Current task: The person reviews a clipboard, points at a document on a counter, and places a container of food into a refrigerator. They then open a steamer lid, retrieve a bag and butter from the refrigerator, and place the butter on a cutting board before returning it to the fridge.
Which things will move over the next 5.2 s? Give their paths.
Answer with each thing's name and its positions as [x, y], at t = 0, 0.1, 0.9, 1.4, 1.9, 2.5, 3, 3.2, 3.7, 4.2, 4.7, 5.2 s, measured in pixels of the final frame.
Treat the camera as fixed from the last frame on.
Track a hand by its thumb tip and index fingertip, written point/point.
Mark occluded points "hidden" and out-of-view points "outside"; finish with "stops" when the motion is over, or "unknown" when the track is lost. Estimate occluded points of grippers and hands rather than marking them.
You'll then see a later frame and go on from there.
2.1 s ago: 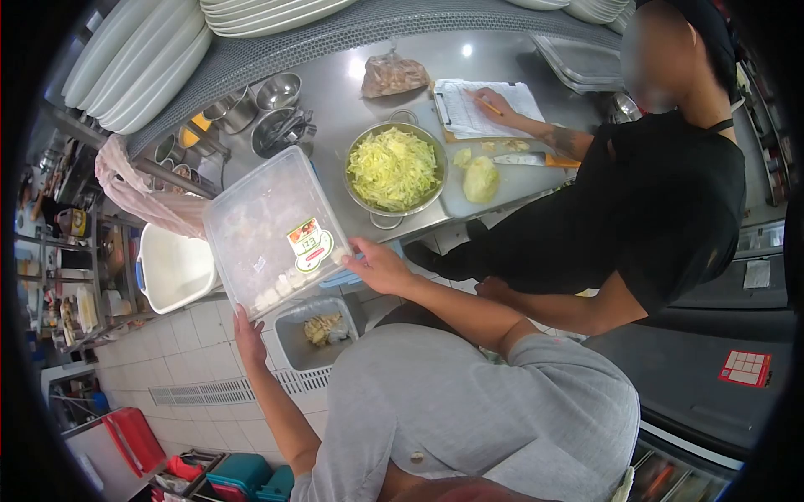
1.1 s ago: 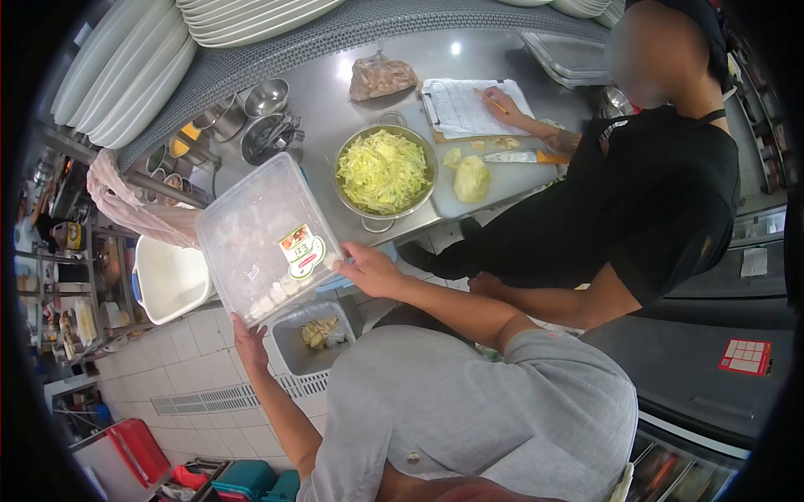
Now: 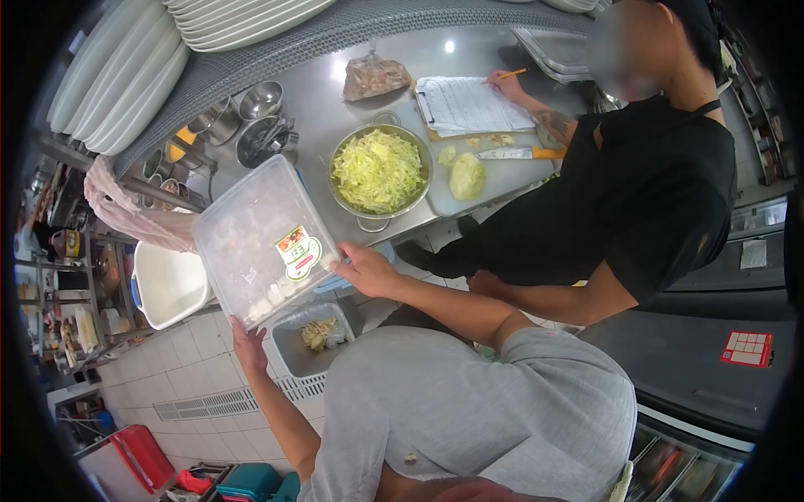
left hand: [229, 320]/[240, 313] [229, 320]/[240, 312] [229, 320]/[239, 311] [233, 320]/[240, 312] [224, 304]/[229, 299] [231, 313]/[241, 304] [238, 323]/[248, 311] stops
right hand: [335, 265]/[342, 252] [335, 265]/[341, 252] [334, 265]/[340, 252] [330, 266]/[337, 250] [320, 250]/[329, 230] [327, 251]/[335, 240] [329, 252]/[336, 237] [330, 252]/[336, 235] [330, 252]/[337, 234] [392, 152]/[390, 148] [434, 112]/[429, 96] [399, 131]/[402, 117]

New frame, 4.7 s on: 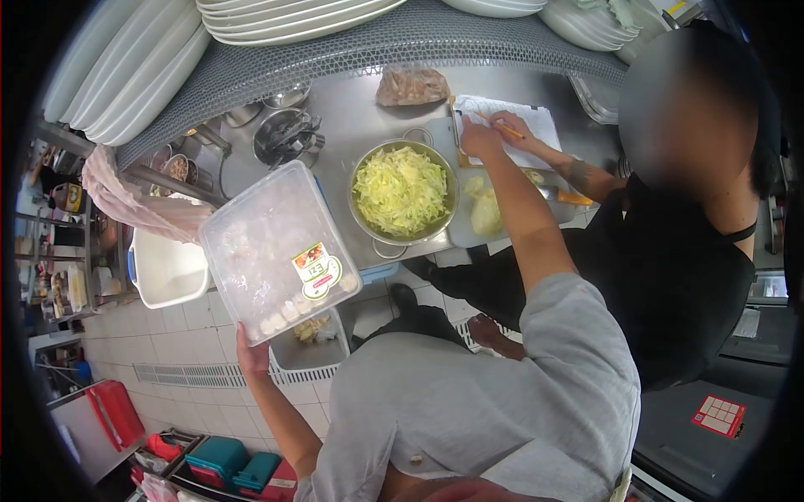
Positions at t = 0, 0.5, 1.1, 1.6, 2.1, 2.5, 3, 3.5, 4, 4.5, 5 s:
right hand: [470, 136]/[467, 116] [435, 161]/[440, 145] [339, 295]/[358, 261] [336, 290]/[357, 259] [337, 291]/[357, 259] [337, 291]/[357, 259] [339, 290]/[356, 258] [339, 292]/[356, 257] [339, 291]/[356, 258] [351, 282]/[364, 259] [481, 150]/[486, 137]

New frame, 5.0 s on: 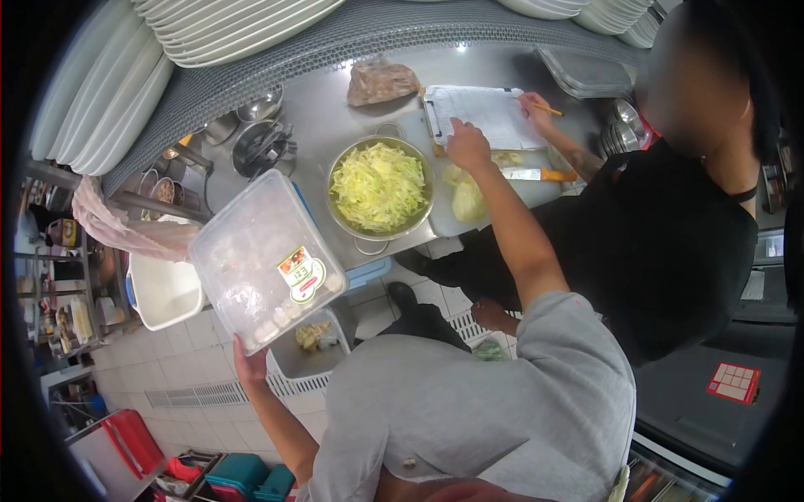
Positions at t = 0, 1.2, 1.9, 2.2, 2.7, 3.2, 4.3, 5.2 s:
right hand: [453, 137]/[457, 124] [499, 126]/[501, 116] [336, 274]/[352, 245] [328, 285]/[345, 253] [325, 291]/[340, 270] [325, 289]/[340, 268] [325, 292]/[342, 271] [419, 209]/[416, 214]

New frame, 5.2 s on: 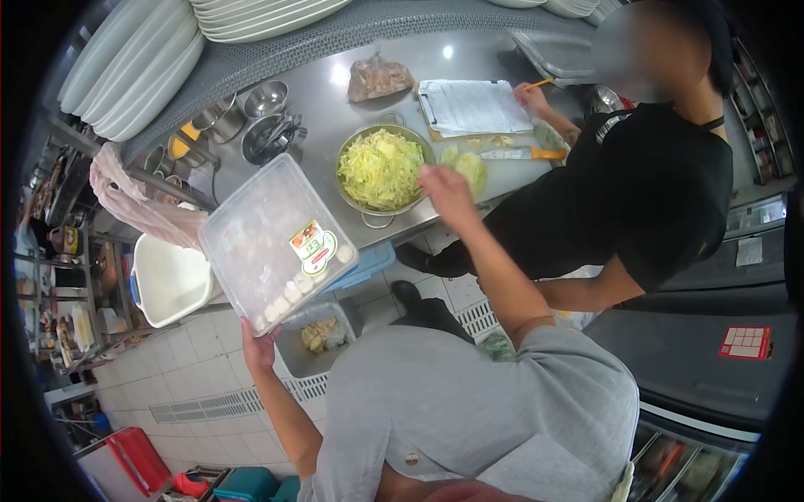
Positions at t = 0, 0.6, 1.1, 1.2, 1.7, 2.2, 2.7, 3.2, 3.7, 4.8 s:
clipboard with papers: [474, 108] [474, 108] [474, 108] [474, 108] [474, 108] [474, 111] [478, 104] [469, 80] [410, 170] [91, 387]
orange pencil: [538, 84] [538, 84] [504, 89] [501, 88] [493, 101] [511, 98] [526, 95] [541, 107] [521, 293] hidden
left hand: [239, 319]/[253, 307] [272, 353]/[288, 347] [336, 388]/[342, 392] [337, 387]/[344, 391] [325, 372]/[333, 377] [332, 391]/[338, 397] [335, 393]/[344, 397] [314, 379]/[322, 377] [324, 455]/[333, 449] [160, 487]/[160, 478]
right hand: [424, 171]/[420, 180] [533, 99]/[540, 113] [513, 92]/[523, 94] [511, 97]/[513, 95] [502, 124]/[503, 127] [518, 118]/[523, 124] [530, 111]/[526, 110] [528, 102]/[521, 106] [506, 213]/[489, 199] [80, 392]/[80, 386]

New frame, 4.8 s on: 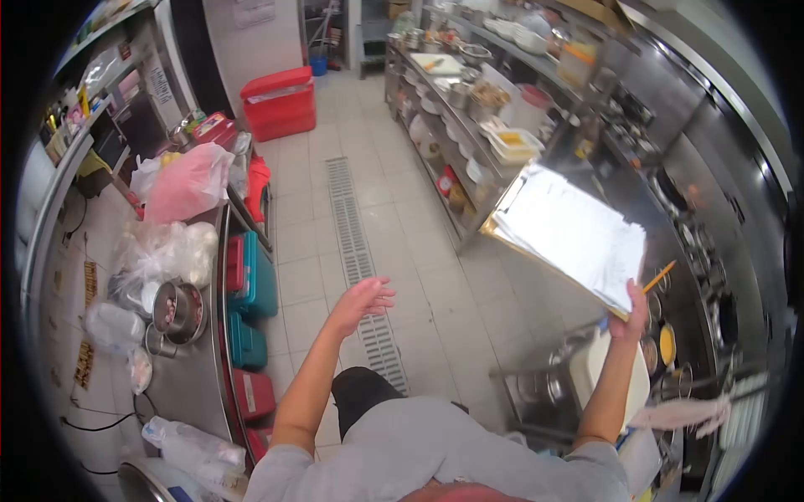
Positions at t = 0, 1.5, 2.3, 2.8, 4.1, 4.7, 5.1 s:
clipboard with papers: [569, 236] outside hidden hidden hidden hidden hidden
orange pencil: [656, 279] outside hidden hidden hidden hidden hidden
left hand: [376, 284]/[386, 283] [300, 130]/[299, 138] [344, 77]/[340, 84] [352, 66]/[350, 71] [359, 62]/[357, 68] [358, 62]/[355, 67] [369, 65]/[367, 69]
right hand: [634, 284]/[625, 272] outside outside outside outside outside [392, 11]/[394, 11]

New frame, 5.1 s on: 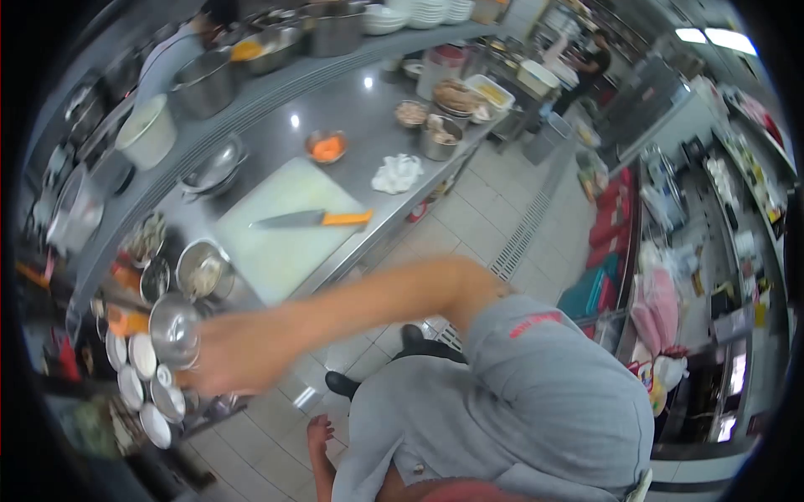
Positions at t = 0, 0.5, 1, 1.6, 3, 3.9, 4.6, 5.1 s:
translucent lidded food container stack: hidden [563, 71] [563, 71] [563, 71] [567, 73] [578, 83] [603, 104] [600, 141]
left hand: [325, 414]/[326, 416] [471, 248]/[463, 255] [549, 157]/[546, 168] [586, 93]/[583, 101] [560, 67]/[554, 69] [582, 84]/[571, 85] [620, 113]/[606, 113] [623, 152]/[613, 161]
right hand: [243, 387]/[231, 376] [568, 283]/[571, 275] [597, 206]/[595, 215] [618, 174]/[613, 184] [580, 82]/[574, 82] [590, 88]/[583, 89] [603, 94]/[593, 95] [586, 114]/[580, 122]

